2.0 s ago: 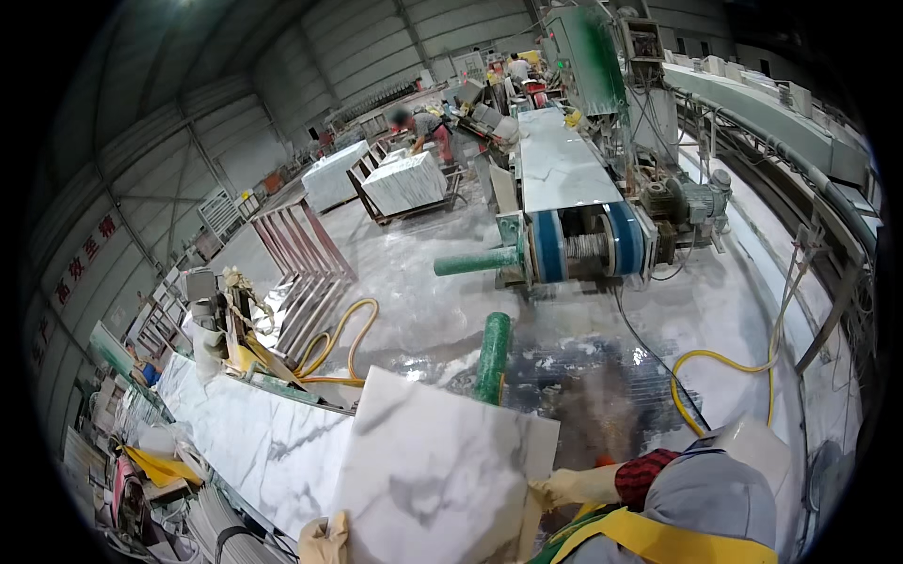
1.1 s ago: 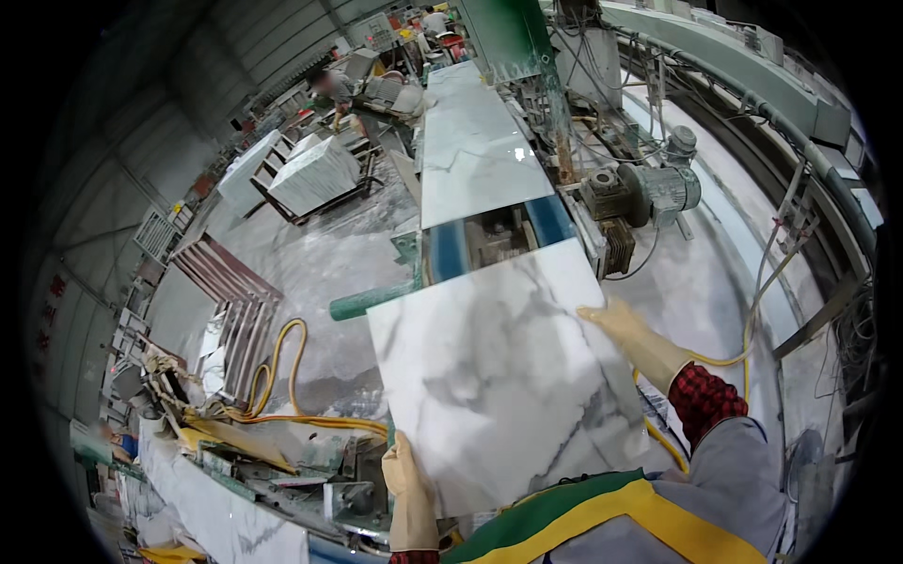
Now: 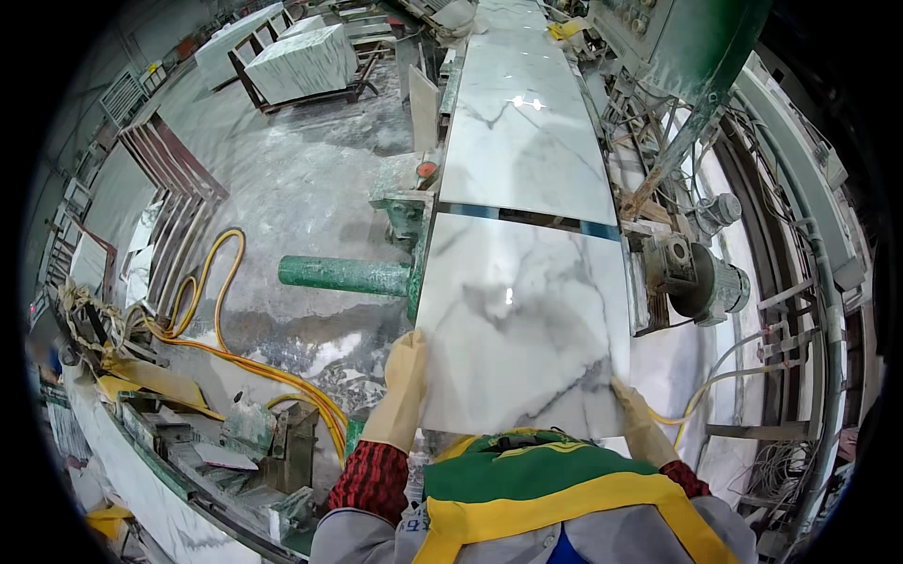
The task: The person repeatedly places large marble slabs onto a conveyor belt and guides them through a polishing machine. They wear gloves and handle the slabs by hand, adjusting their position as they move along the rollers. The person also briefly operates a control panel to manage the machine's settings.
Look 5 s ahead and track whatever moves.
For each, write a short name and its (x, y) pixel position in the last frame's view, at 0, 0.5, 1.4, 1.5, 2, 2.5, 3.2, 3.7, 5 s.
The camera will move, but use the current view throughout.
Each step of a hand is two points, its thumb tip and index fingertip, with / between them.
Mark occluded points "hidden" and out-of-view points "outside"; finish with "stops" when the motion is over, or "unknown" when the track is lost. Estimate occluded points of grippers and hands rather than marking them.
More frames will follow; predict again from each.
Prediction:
white marble slab with gray veins: (522, 321) (531, 307) (527, 291) (528, 288) (534, 273) (532, 252) (535, 240) (538, 239) (536, 218)
left hand: (417, 332)/(421, 337) (423, 310)/(420, 318) (422, 295)/(421, 310) (421, 294)/(420, 311) (426, 295)/(409, 289) (447, 297)/(435, 270) (460, 298)/(445, 266) (467, 299)/(466, 266) (473, 289)/(467, 254)
right hand: (612, 379)/(610, 383) (609, 363)/(610, 367) (606, 354)/(607, 361) (610, 355)/(607, 359) (607, 350)/(622, 349) (555, 289)/(568, 258) (547, 268)/(561, 238) (547, 265)/(561, 232) (548, 247)/(561, 216)

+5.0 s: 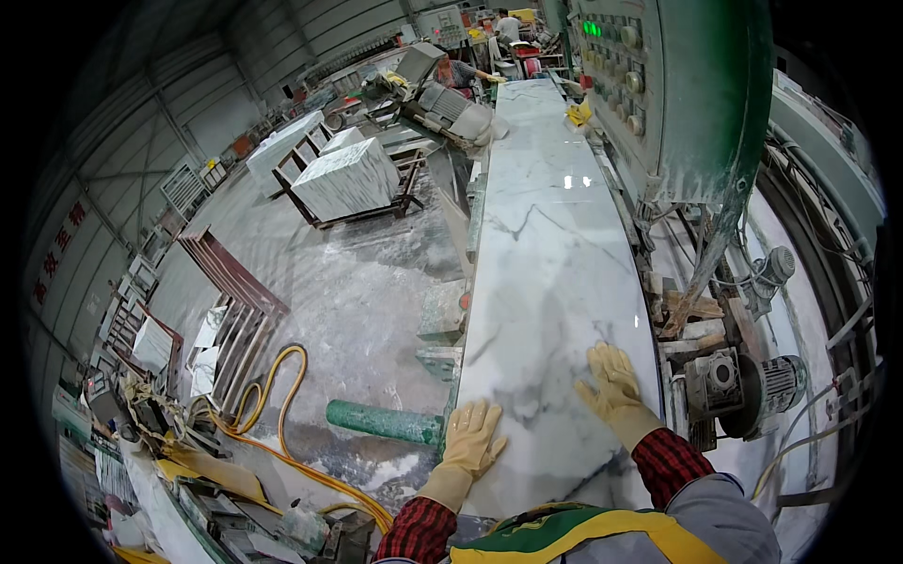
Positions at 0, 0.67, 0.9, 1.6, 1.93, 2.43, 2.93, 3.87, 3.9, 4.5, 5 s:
white marble slab with gray veins: (550, 384) (551, 376) (552, 376) (546, 409) (546, 422) (543, 411) stops
left hand: (503, 440)/(496, 406) (505, 432)/(498, 400) (506, 429)/(499, 398) (460, 484)/(450, 462) (404, 528)/(388, 514) (433, 510)/(415, 493) outside/(367, 557) outside outside outside outside
right hand: (582, 386)/(593, 352) (583, 376)/(593, 345) (581, 374)/(593, 342) (508, 461)/(508, 431) (473, 481)/(466, 456) (543, 474)/(538, 451) (662, 435)/(661, 413) outside outside outside outside

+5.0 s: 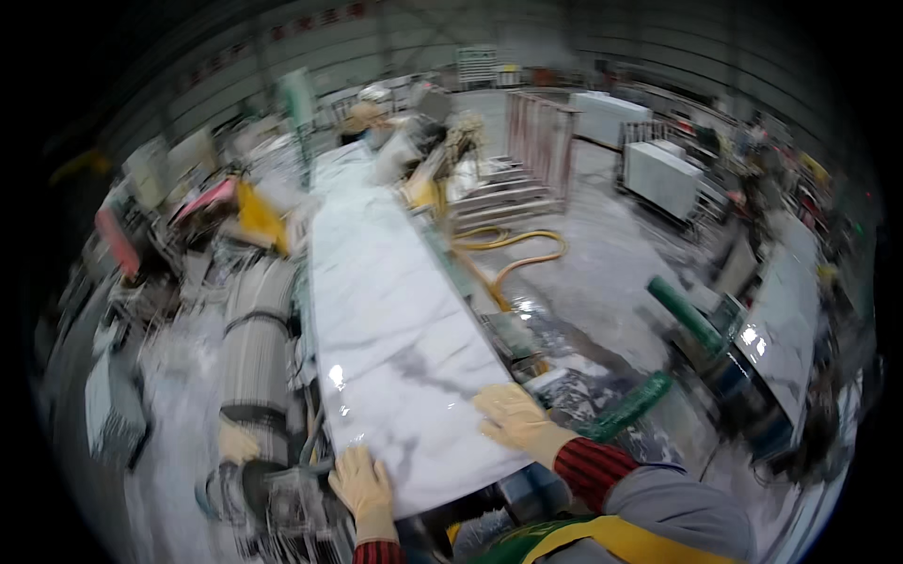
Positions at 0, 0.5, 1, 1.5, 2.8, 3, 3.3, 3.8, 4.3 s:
left hand: (381, 467)/(363, 452) (365, 469)/(348, 457) (364, 470)/(347, 455) (362, 475)/(344, 458) (360, 478)/(343, 462) (363, 478)/(345, 462) (370, 480)/(352, 465) stops
right hand: (484, 426)/(479, 399) (470, 413)/(466, 389) (472, 415)/(468, 391) (474, 418)/(470, 393) (475, 423)/(471, 398) (475, 418)/(472, 394) (477, 413)/(475, 389) (474, 403)/(470, 380) (476, 406)/(471, 382)

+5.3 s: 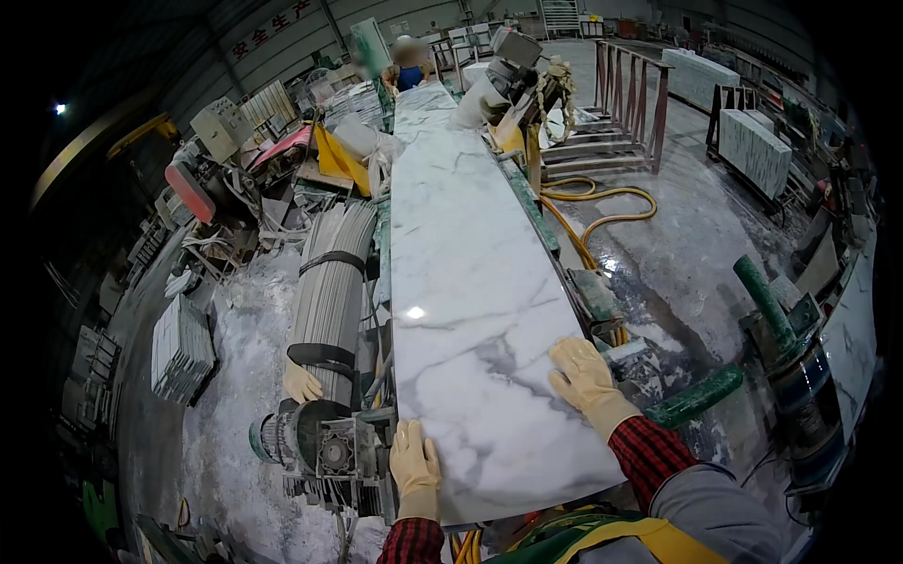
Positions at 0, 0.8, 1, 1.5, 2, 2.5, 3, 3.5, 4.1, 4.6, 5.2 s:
white marble slab with gray veins: (494, 409) (494, 409) (494, 409) (494, 409) (494, 409) (521, 427) (527, 444) (531, 442) (534, 447) stops
left hand: (429, 441)/(415, 425) (421, 445)/(409, 427) (430, 449)/(415, 428) (434, 513)/(421, 486) (461, 434)/(452, 405) (477, 403)/(467, 379) (467, 399)/(459, 375) (464, 393)/(457, 370) (467, 393)/(460, 370) (472, 394)/(465, 371) (477, 396)/(469, 372)
right hand: (556, 376)/(556, 354) (576, 430)/(576, 408) (597, 477)/(596, 460) (602, 521)/(613, 500) (566, 491)/(557, 508) (572, 508)/(576, 520) (561, 522)/(551, 504) (558, 520)/(546, 505) (564, 532)/(548, 518) (580, 536)/(565, 527) (579, 541)/(564, 526)

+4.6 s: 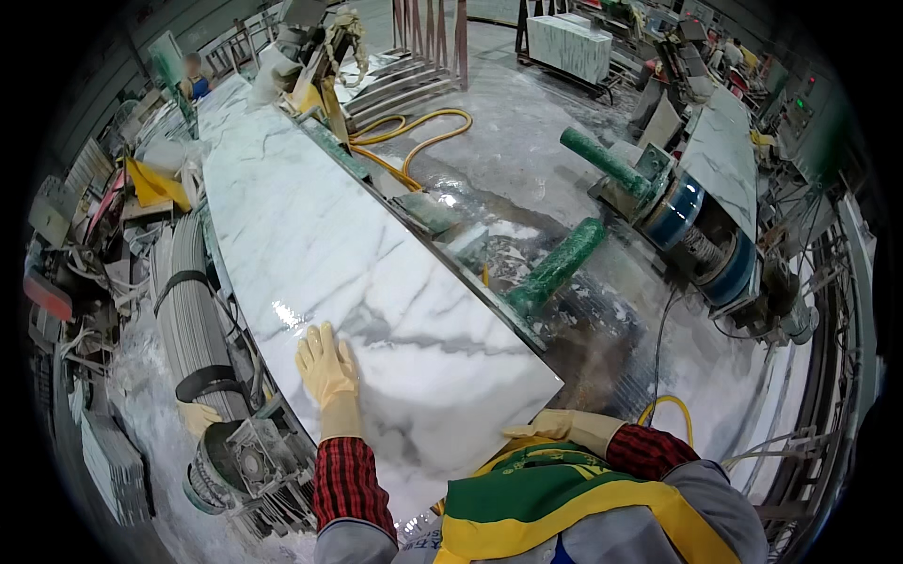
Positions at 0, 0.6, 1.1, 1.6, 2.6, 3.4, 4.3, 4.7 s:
white marble slab with gray veins: (420, 372) (422, 371) (421, 371) (413, 360) (677, 278) (700, 249) (698, 235) (696, 235)
left hand: (340, 345)/(324, 326) (346, 345)/(328, 324) (317, 313)/(302, 323) (286, 330)/(271, 314) (594, 250)/(580, 267) (646, 216)/(630, 225) (644, 205)/(632, 213) (645, 201)/(633, 210)
right hand: (528, 434)/(509, 432) (526, 435)/(502, 429) (505, 440)/(489, 437) (487, 433)/(485, 438) (722, 286)/(719, 296) (740, 302)/(733, 303) (727, 302)/(719, 321) (722, 307)/(719, 330)

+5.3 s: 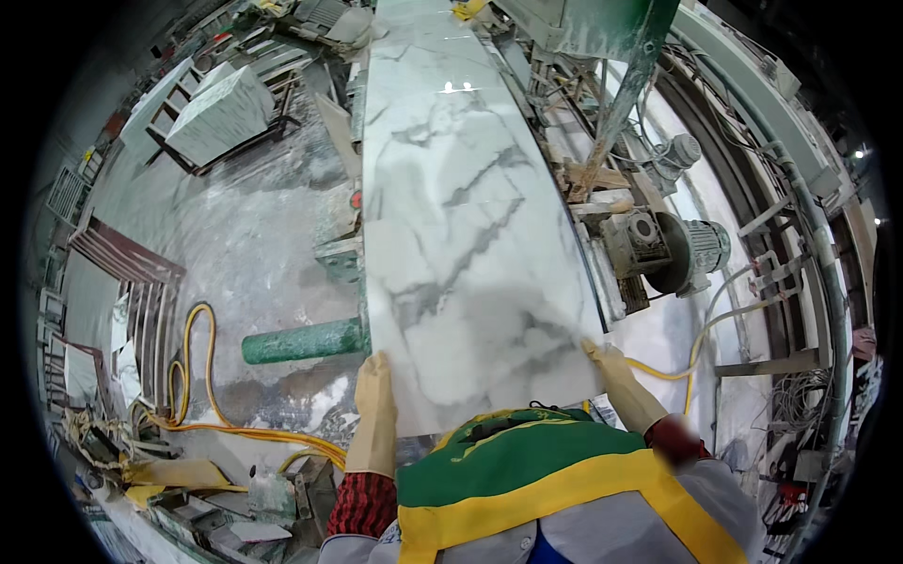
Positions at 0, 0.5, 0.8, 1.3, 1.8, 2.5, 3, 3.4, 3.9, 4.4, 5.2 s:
white marble slab with gray veins: (477, 313) (479, 311) (483, 306) (479, 300) (484, 296) (485, 255) (482, 238) (482, 241) (467, 221) (478, 227) (455, 158)
left hand: (379, 355)/(383, 360) (385, 355)/(384, 368) (388, 346)/(391, 363) (377, 400)/(398, 405) (382, 401)/(391, 400) (440, 269)/(441, 244) (445, 265)/(446, 235) (442, 264)/(442, 233) (449, 267)/(448, 236) (447, 265)/(451, 237) outside
right hand: (581, 342)/(594, 351) (586, 347)/(585, 352) (588, 338)/(589, 342) (586, 337)/(581, 339) (603, 327)/(593, 333) (561, 314)/(550, 322) (528, 325)/(529, 332) (532, 360)/(538, 363) (549, 317)/(558, 318) (500, 320)/(508, 324) unknown

